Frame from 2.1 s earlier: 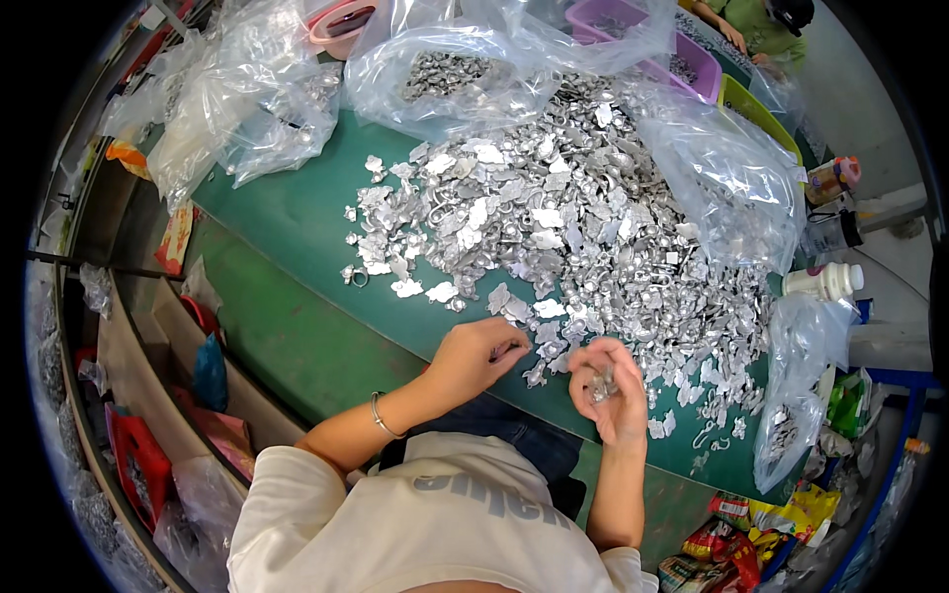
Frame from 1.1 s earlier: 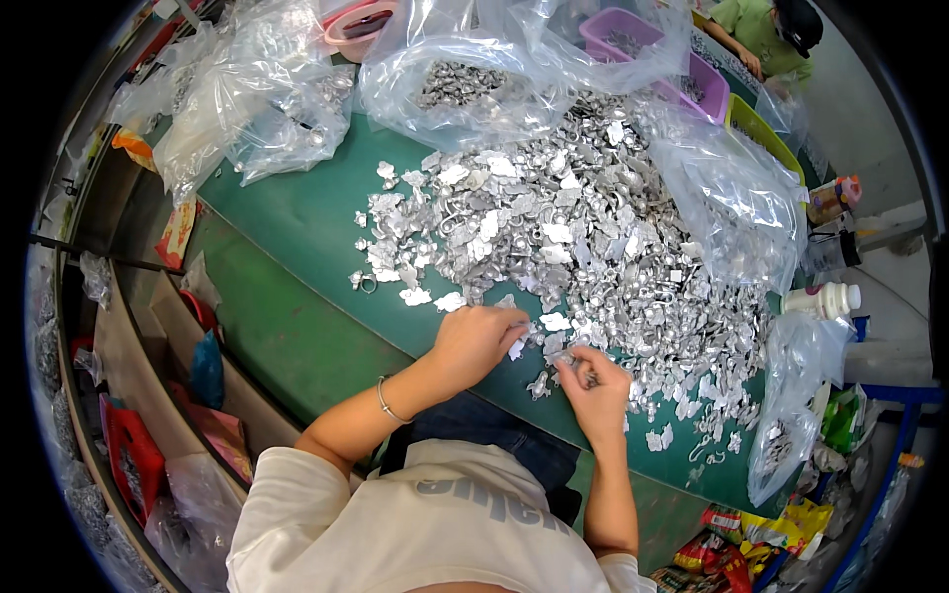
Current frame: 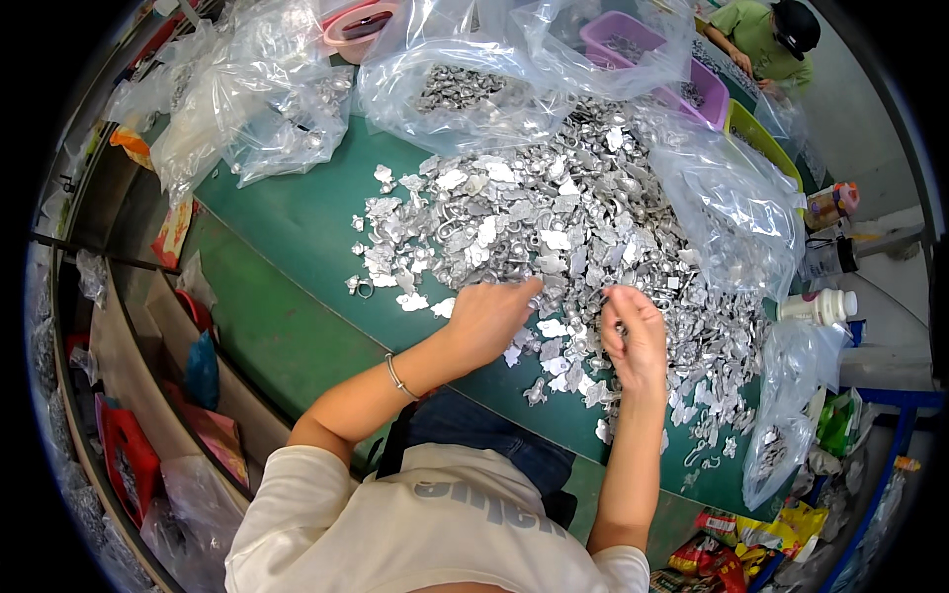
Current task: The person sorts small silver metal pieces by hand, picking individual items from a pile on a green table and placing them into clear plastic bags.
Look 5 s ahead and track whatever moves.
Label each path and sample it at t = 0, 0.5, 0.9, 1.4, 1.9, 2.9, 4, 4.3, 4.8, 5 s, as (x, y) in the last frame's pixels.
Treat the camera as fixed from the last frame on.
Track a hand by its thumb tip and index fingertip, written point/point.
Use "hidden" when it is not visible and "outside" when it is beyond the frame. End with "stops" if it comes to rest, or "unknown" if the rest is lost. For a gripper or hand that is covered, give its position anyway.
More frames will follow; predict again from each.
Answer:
handful of small silver metal pieces: (621, 329) (638, 315) (618, 324) (642, 326) (626, 314) (636, 330) (659, 333) (627, 350) (555, 386) (549, 383)
handful of small silver metal pieces: hidden hidden hidden (501, 297) hidden hidden (499, 357) (519, 381) (549, 387) (548, 383)
left hand: (529, 311)/(532, 289) (544, 309)/(545, 290) (548, 307)/(545, 293) (533, 299)/(537, 299) (532, 316)/(530, 306) (529, 303)/(528, 293) (512, 324)/(541, 340) (534, 362)/(562, 351) (563, 348)/(585, 360) (560, 337)/(590, 344)
right hand: (611, 296)/(604, 290) (615, 297)/(616, 295) (596, 311)/(607, 314) (655, 305)/(636, 296) (612, 310)/(619, 302) (659, 309)/(643, 301) (644, 327)/(654, 317) (642, 317)/(649, 319) (556, 366)/(558, 359) (541, 381)/(546, 363)

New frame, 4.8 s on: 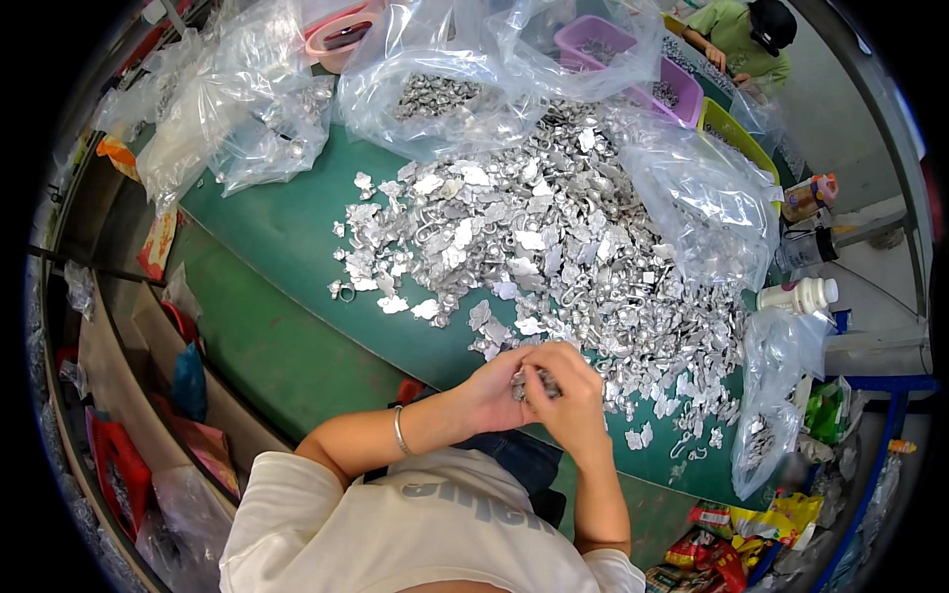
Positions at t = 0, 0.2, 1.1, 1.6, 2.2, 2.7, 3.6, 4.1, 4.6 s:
handful of small silver metal pieces: hidden hidden hidden hidden hidden hidden hidden (467, 355) (480, 369)
left hand: (543, 347)/(565, 358) (540, 336)/(569, 343) (458, 168)/(469, 151) (452, 309)/(443, 266) (471, 375)/(492, 349) (498, 386)/(519, 359) (458, 351)/(463, 333) (466, 363)/(470, 344) (482, 380)/(482, 356)
right hand: (535, 365)/(537, 357) (521, 379)/(525, 361) (545, 355)/(549, 338) (454, 279)/(458, 240) (521, 360)/(518, 340) (524, 348)/(521, 319) (502, 363)/(519, 342) (519, 352)/(534, 343) (578, 335)/(563, 337)

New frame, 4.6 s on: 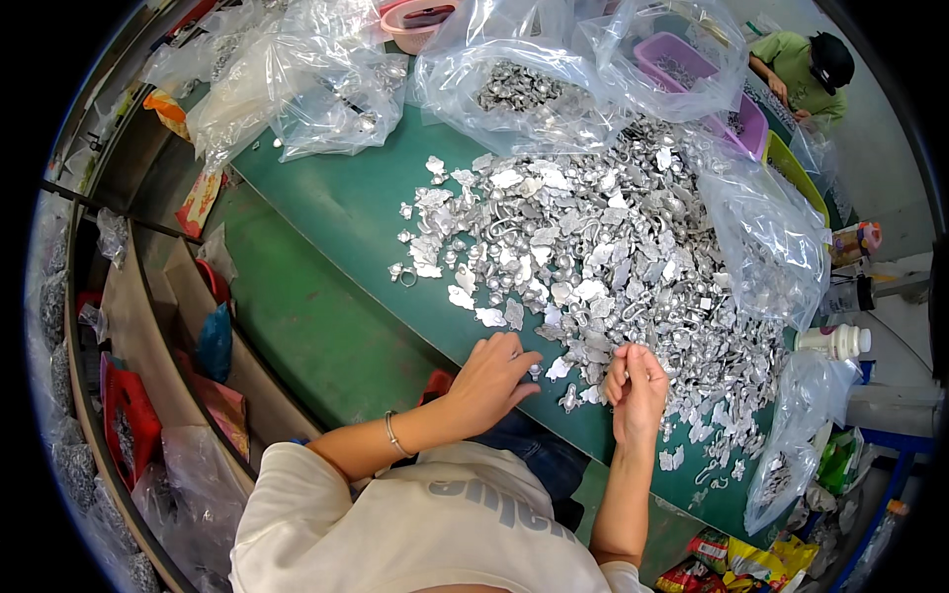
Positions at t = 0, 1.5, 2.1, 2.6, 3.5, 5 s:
handful of small silver metal pieces: (531, 371) (408, 296) (464, 299) (510, 301) hidden (478, 303)
handful of small silver metal pieces: hidden hidden hidden (654, 365) hidden (624, 336)
left hand: (531, 381)/(536, 358) (401, 279)/(417, 287) (534, 309)/(540, 297) (509, 287)/(526, 284) (549, 330)/(546, 320) (486, 280)/(500, 292)
right hand: (632, 349)/(617, 349) (468, 410)/(470, 403) (607, 360)/(605, 335) (638, 341)/(629, 346) (580, 328)/(596, 337) (591, 323)/(596, 317)

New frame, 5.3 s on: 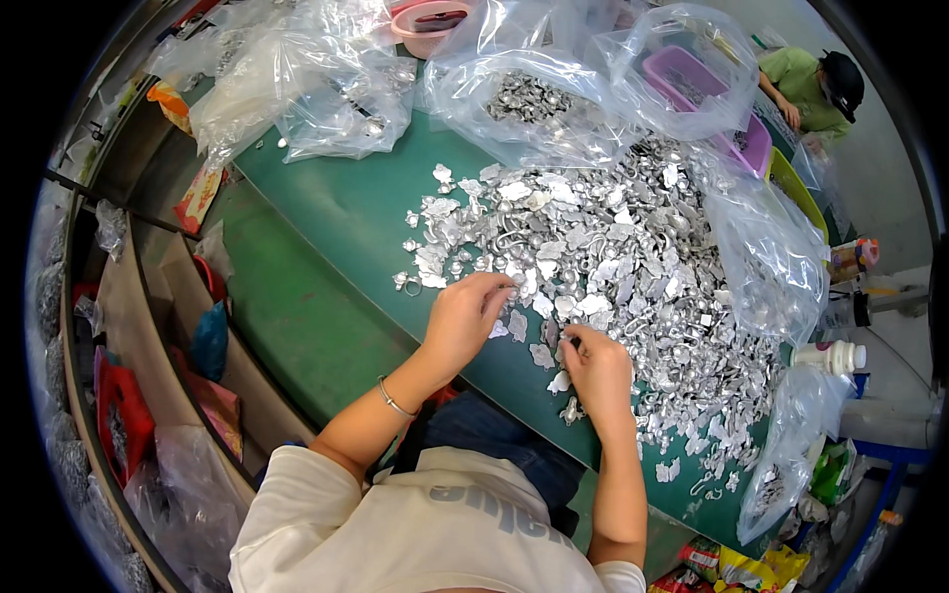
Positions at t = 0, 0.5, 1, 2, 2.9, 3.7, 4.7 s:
handful of small silver metal pieces: (486, 302) (485, 300) (483, 296) (492, 300) (469, 272) hidden (450, 283)
handful of small silver metal pieces: (577, 344) (613, 352) (618, 341) (628, 319) (597, 306) (603, 301) (580, 301)
left hand: (507, 295)/(509, 284) (514, 290)/(509, 282) (485, 275)/(505, 272) (509, 300)/(507, 298) (483, 271)/(484, 276) (483, 285)/(486, 268) (472, 276)/(475, 270)
right hand: (567, 343)/(572, 331) (590, 338)/(589, 334) (551, 298)/(563, 292) (627, 281)/(616, 280) (573, 286)/(563, 287) (620, 267)/(601, 258) (581, 269)/(574, 263)

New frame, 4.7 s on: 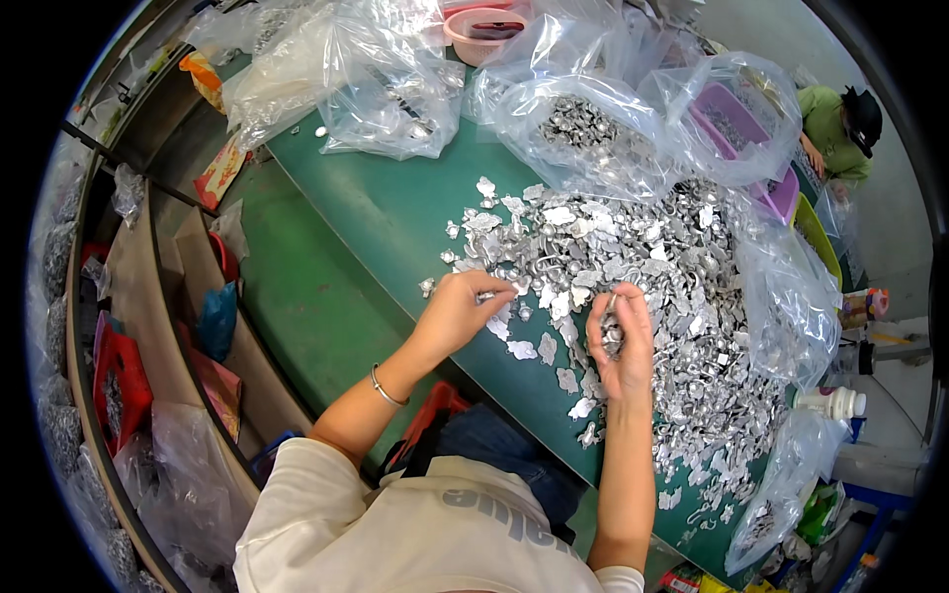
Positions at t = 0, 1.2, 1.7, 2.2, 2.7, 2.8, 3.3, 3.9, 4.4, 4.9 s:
handful of small silver metal pieces: (483, 298) (576, 365) (594, 358) (591, 121) hidden hidden hidden hidden hidden hidden
handful of small silver metal pieces: (611, 331) (602, 346) (597, 359) hidden hidden hidden hidden hidden hidden hidden
left hand: (507, 294)/(510, 288) (573, 332)/(594, 340) (590, 312)/(611, 323) (580, 96)/(589, 98) (491, 268)/(483, 222) (493, 282)/(483, 235) (479, 287)/(463, 245) (488, 272)/(491, 248) (478, 247)/(483, 230) (537, 277)/(554, 254)
right hand: (615, 301)/(609, 293) (620, 330)/(614, 317) (595, 339)/(596, 328) (557, 358)/(555, 350) (545, 288)/(554, 251) (525, 261)/(532, 221) (523, 302)/(522, 266) (554, 249)/(568, 222) (554, 328)/(558, 302) (550, 318)/(565, 279)

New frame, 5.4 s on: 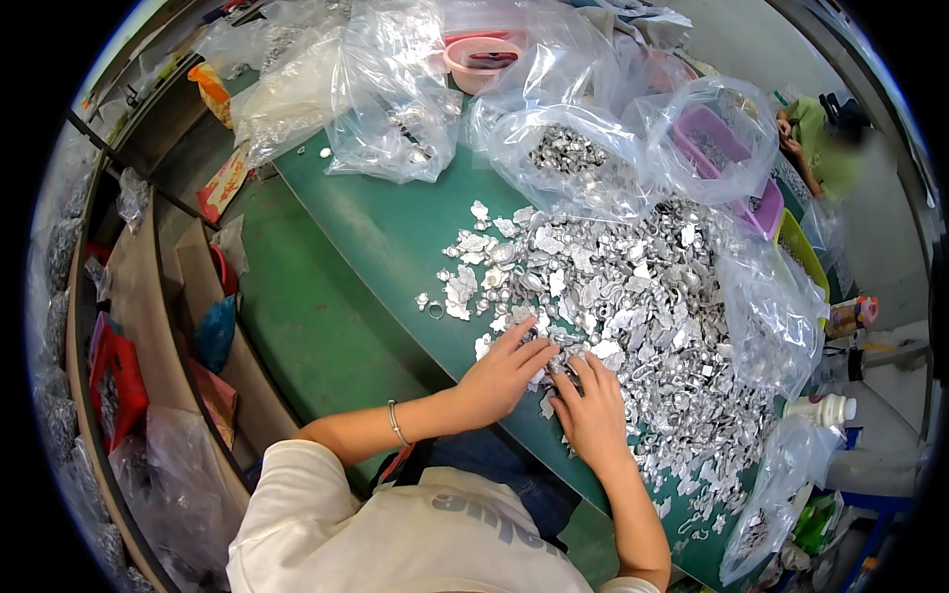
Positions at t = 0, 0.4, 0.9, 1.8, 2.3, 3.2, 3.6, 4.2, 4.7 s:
left hand: (523, 378)/(555, 346) (562, 402)/(610, 378) (501, 339)/(523, 318) (501, 320)/(504, 309) (500, 323)/(506, 312) (519, 368)/(529, 358) (517, 357)/(526, 347) (506, 346)/(504, 327) (501, 331)/(501, 313)
right hand: (555, 399)/(560, 376) (621, 404)/(627, 391) (573, 334)/(576, 323) (585, 378)/(593, 363) (586, 384)/(586, 365) (574, 378)/(587, 380) (573, 378)/(585, 378) (567, 342)/(566, 343) (541, 348)/(556, 342)

